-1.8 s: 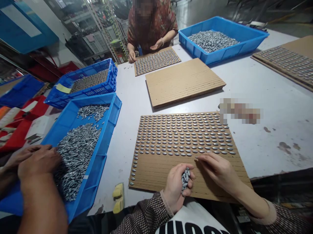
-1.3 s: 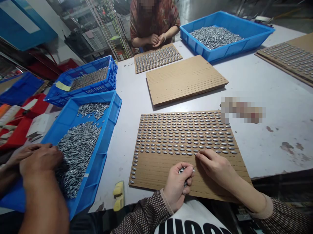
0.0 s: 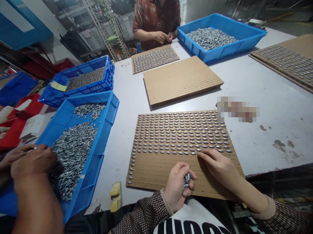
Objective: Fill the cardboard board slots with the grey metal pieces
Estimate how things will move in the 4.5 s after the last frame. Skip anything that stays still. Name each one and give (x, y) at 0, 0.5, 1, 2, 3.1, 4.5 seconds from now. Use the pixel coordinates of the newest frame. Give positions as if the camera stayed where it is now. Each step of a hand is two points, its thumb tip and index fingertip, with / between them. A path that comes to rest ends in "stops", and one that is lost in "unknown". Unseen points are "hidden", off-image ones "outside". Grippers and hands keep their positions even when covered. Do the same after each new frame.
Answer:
handful of grey metal pieces: (187, 180) (185, 176) (186, 175) (190, 181) (191, 179) (198, 178)
oval grey metal piece: hidden (195, 168) (205, 163) (205, 152) hidden hidden
left hand: (191, 167)/(189, 168) (193, 168)/(191, 166) (190, 162)/(193, 165) (197, 169)/(196, 169) (194, 165)/(197, 168) (209, 169)/(203, 169)
right hand: (206, 158)/(197, 156) (202, 169)/(198, 167) (214, 169)/(207, 165) (214, 157)/(205, 155) (221, 159)/(215, 158) (214, 172)/(209, 171)

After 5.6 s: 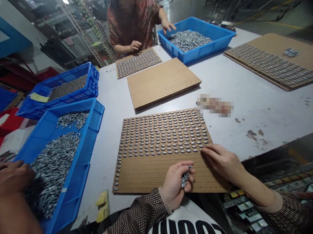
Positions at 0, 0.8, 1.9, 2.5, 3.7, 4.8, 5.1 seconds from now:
handful of grey metal pieces: (184, 179) (186, 173) (186, 181) (167, 188) (108, 200) (113, 203) (117, 205)
left hand: (189, 167)/(192, 163) (195, 164)/(194, 166) (193, 172)/(193, 168) (174, 176)/(174, 171) (107, 184)/(113, 183) (112, 190)/(122, 194) (117, 190)/(126, 199)
right hand: (208, 155)/(201, 152) (202, 169)/(194, 166) (219, 155)/(206, 152) (207, 165)/(201, 161) (120, 188)/(115, 188) (119, 177)/(117, 174) (113, 193)/(115, 192)

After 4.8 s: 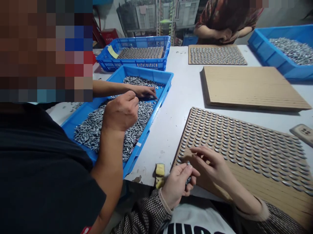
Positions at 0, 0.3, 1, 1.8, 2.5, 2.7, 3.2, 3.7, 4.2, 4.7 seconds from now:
handful of grey metal pieces: (188, 177) (195, 181) (190, 181) (191, 182) (194, 173) (198, 177) (202, 182) (202, 180) (205, 182) (207, 179)
left hand: (192, 165)/(196, 174) (201, 168)/(204, 181) (193, 167)/(196, 169) (199, 170)/(198, 166) (204, 163)/(201, 168) (199, 161)/(203, 163) (203, 165)/(204, 169) (204, 164)/(208, 162) (216, 173)/(211, 172) (217, 166)/(214, 173)
right hand: (195, 156)/(189, 151) (203, 170)/(199, 169) (201, 153)/(195, 150) (200, 152)/(194, 149) (212, 176)/(205, 168) (212, 165)/(205, 160) (207, 156)/(201, 151) (209, 171)/(202, 167) (221, 170)/(215, 169) (223, 174)/(213, 166)

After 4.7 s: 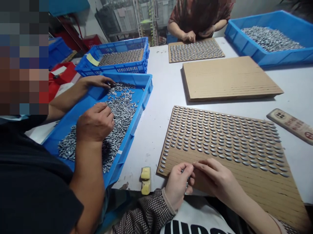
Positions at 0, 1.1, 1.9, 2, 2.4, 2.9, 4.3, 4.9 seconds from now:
handful of grey metal pieces: (186, 179) (183, 178) (191, 184) (191, 184) (192, 182) (191, 183) (197, 181) (202, 174)
oval grey metal piece: (194, 164) (190, 151) hidden hidden hidden hidden hidden hidden
left hand: (194, 165)/(194, 172) (182, 162)/(187, 162) (198, 170)/(198, 169) (199, 169)/(198, 170) (192, 167)/(198, 167) (195, 169)/(199, 167) (203, 169)/(202, 166) (205, 162)/(206, 162)
right hand: (202, 172)/(192, 165) (196, 155)/(191, 154) (207, 174)/(202, 173) (208, 176)/(203, 174) (205, 158)/(199, 156) (202, 155)/(199, 155) (212, 160)/(204, 157) (226, 174)/(219, 168)

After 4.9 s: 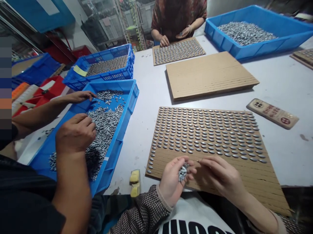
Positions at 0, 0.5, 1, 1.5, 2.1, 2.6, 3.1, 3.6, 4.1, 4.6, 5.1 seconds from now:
handful of grey metal pieces: (183, 172) (187, 176) (187, 169) (193, 174) (196, 175) (203, 176) (205, 173) (202, 171) (212, 177) (210, 177) (217, 179)
oval grey metal piece: hidden hidden hidden hidden hidden hidden hidden (214, 165) (220, 162) (219, 155) hidden
left hand: (185, 160)/(187, 160) (188, 162)/(189, 164) (200, 166)/(195, 166) (194, 164)/(195, 160) (201, 164)/(198, 165) (209, 162)/(208, 166) (212, 166)/(206, 164) (215, 167)/(209, 166) (218, 169)/(218, 165) (217, 169)/(214, 164) (221, 168)/(217, 168)
right hand: (205, 169)/(198, 164) (203, 158)/(195, 155) (206, 169)/(201, 171) (213, 159)/(205, 157) (213, 164)/(206, 159) (218, 169)/(213, 170) (219, 161)/(211, 159) (223, 167)/(216, 163) (230, 171)/(220, 163) (229, 163)/(218, 158) (231, 171)/(221, 165)

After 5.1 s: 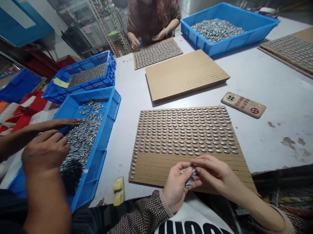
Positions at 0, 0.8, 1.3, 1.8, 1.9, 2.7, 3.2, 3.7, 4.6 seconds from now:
handful of grey metal pieces: (190, 178) (194, 177) (192, 176) (187, 172) (187, 171) (196, 177) (195, 173) (198, 170) (203, 177)
oval grey metal piece: hidden hidden hidden (201, 170) (201, 169) (211, 154) hidden hidden hidden
left hand: (193, 167)/(191, 167) (195, 163)/(195, 165) (199, 167)/(199, 167) (201, 169)/(197, 167) (202, 169)/(197, 167) (202, 167)/(199, 166) (206, 168)/(205, 166) (213, 170)/(208, 167) (205, 164)/(207, 162)
right hand: (201, 169)/(193, 165) (210, 163)/(204, 162) (212, 159)/(203, 156) (212, 160)/(204, 157) (211, 165)/(204, 160) (221, 159)/(210, 158) (213, 173)/(207, 171) (224, 171)/(217, 170) (221, 172)/(212, 165)

